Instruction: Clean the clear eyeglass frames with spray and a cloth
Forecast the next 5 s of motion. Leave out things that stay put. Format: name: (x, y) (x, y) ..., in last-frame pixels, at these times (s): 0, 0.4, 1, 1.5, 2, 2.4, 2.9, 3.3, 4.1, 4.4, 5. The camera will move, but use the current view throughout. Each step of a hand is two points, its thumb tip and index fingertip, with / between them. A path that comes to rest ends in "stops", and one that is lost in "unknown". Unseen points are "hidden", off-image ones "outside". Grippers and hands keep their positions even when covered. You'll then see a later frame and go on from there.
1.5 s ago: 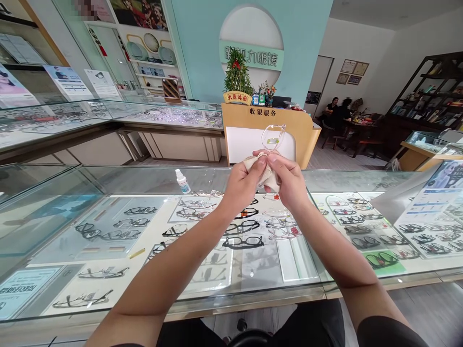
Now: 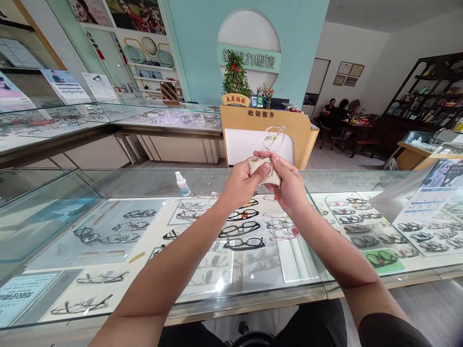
clear pink eyeglasses: (272, 152) (272, 152) (267, 159) (270, 162) (264, 174) (262, 175) (281, 162) (275, 161) (283, 149) (294, 147) (291, 146)
cream cleaning cloth: (265, 172) (267, 170) (251, 173) (231, 147) (259, 159) (258, 166) (225, 166) (123, 229) (123, 245) stops
left hand: (275, 163)/(271, 170) (272, 160)/(271, 170) (261, 154)/(250, 175) (240, 139)/(247, 143) (268, 169)/(260, 161) (262, 155)/(254, 172) (220, 161)/(222, 169) (139, 222)/(134, 232) (199, 228)/(196, 215) (293, 201)/(299, 192) (277, 173)/(282, 169)
right hand: (271, 153)/(257, 155) (274, 152)/(265, 156) (271, 162)/(264, 161) (274, 157)/(272, 161) (262, 171)/(264, 176) (262, 176)/(263, 181) (282, 160)/(281, 168) (278, 162)/(277, 165) (286, 149)/(283, 156) (296, 143)/(293, 152) (293, 141)/(291, 151)

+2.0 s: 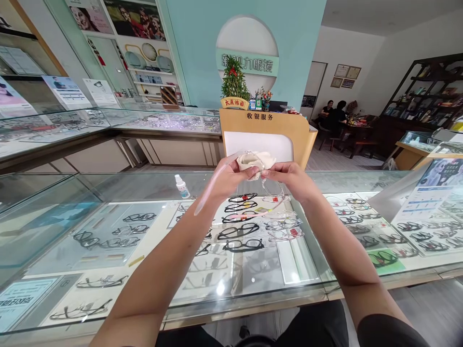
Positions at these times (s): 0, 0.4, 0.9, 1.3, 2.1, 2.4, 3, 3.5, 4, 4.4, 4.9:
clear pink eyeglasses: (262, 175) (259, 176) (278, 163) (272, 163) (280, 151) (291, 148) (288, 148) (290, 148) (272, 146) (267, 142) (269, 142)
cream cleaning cloth: (257, 161) (257, 168) (224, 168) (123, 232) (123, 248) stops
left hand: (265, 171)/(257, 163) (259, 157)/(252, 173) (219, 163)/(220, 171) (139, 224)/(135, 235) (198, 230)/(195, 217) (289, 201)/(295, 192) (275, 175)/(279, 170) (276, 169)/(280, 167) (255, 147)/(253, 142) (233, 135)/(240, 136) (236, 136)/(236, 132)
right hand: (260, 173)/(262, 177) (259, 178)/(261, 182) (279, 162)/(278, 169) (275, 163)/(274, 166) (282, 151)/(281, 158) (292, 144)/(290, 153) (289, 143)/(288, 153) (292, 142)/(286, 147) (308, 137)/(299, 142) (292, 144)/(288, 140) (303, 143)/(301, 144)

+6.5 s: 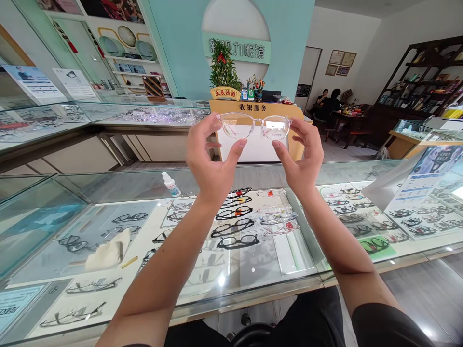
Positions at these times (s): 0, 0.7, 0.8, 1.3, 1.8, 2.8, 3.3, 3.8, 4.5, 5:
left hand: (245, 142)/(218, 113) (247, 144)/(212, 118) (246, 143)/(212, 118) (246, 141)/(218, 122) (250, 143)/(229, 132) (250, 144)/(224, 128) (249, 144)/(223, 121) (248, 144)/(223, 121) (250, 150)/(215, 123) (248, 149)/(207, 118)
right hand: (276, 142)/(287, 119) (271, 145)/(277, 125) (271, 145)/(276, 127) (273, 144)/(283, 129) (278, 142)/(290, 120) (277, 143)/(284, 126) (276, 143)/(287, 120) (276, 143)/(285, 118) (273, 147)/(284, 121) (269, 148)/(278, 126)

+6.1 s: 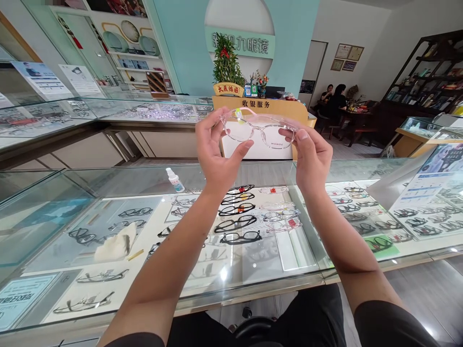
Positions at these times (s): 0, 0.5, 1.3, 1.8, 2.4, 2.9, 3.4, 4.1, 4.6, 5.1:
clear pink eyeglasses: (258, 131) (259, 133) (276, 159) (280, 173) (278, 169) (275, 179) (282, 195) (275, 201) stops
clear gray-blue eyeglasses: (277, 206) (277, 206) (277, 206) (277, 206) (277, 206) (277, 206) (277, 206) (284, 211) (277, 184) (256, 143)
left hand: (253, 151)/(222, 113) (251, 151)/(227, 114) (273, 180)/(271, 136) (280, 177)/(276, 153) (281, 175)/(279, 178) (273, 181)/(272, 182) (274, 195)/(275, 196) (282, 215)/(280, 215) (278, 188)/(270, 192) (255, 149)/(249, 154)
right hand: (297, 131)/(280, 123) (295, 133)/(277, 131) (279, 169)/(281, 170) (283, 179)/(283, 179) (280, 177)/(277, 175) (296, 163)/(304, 180) (302, 157)/(318, 176) (303, 157)/(316, 176) (336, 147)/(328, 174) (294, 120)/(285, 155)

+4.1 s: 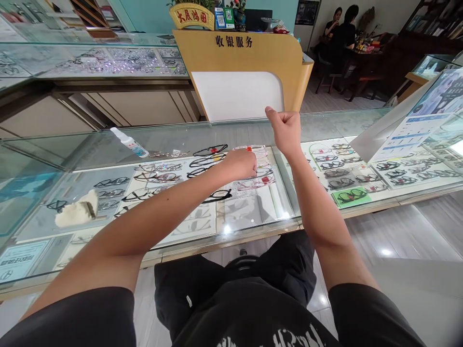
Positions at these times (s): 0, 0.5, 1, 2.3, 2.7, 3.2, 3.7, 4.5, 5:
clear gray-blue eyeglasses: (258, 172) (236, 139) (170, 67) (157, 50) (162, 53) (155, 57) (151, 73) (153, 65) (109, 52)
left hand: (254, 175)/(252, 175) (233, 143)/(228, 148) (155, 72)/(164, 88) (137, 61)/(156, 77) (145, 65)/(160, 82) (130, 58)/(153, 76) (147, 78)/(148, 85) (127, 56)/(147, 79) (82, 25)/(107, 55)
right hand: (263, 99)/(284, 127) (299, 76)/(295, 123) outside/(218, 88) (146, 83)/(195, 68) (161, 90)/(193, 69) (150, 86)/(197, 68) (208, 59)/(226, 54) (179, 87)/(154, 74) (193, 93)/(194, 100)

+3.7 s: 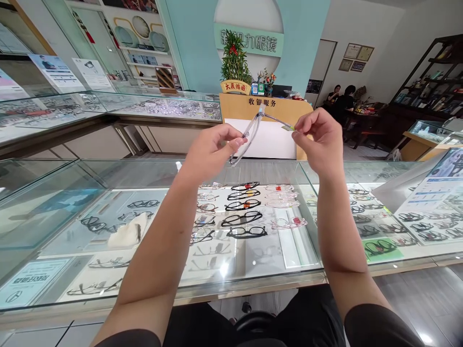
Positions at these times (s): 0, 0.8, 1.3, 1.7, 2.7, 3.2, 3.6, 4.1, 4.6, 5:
clear gray-blue eyeglasses: (247, 138) (249, 133) (225, 125) (242, 129) (262, 132) (264, 129) (276, 126) (271, 132) (268, 137) (266, 138)
small white spray bottle: (179, 166) (179, 166) (179, 166) (179, 166) (179, 166) (179, 166) (215, 130) (228, 149) (223, 150) (223, 149)
left hand: (249, 142)/(242, 144) (249, 133)/(243, 141) (228, 117)/(225, 127) (248, 130)/(242, 135) unknown
right hand: (290, 135)/(304, 134) (262, 147)/(247, 138) (265, 149)/(263, 152) (253, 153)/(254, 140) (256, 148)/(251, 137) (259, 146)/(253, 136) (270, 135)/(262, 131) (264, 140)/(255, 140) (262, 145)/(251, 144) (260, 146)/(249, 146)

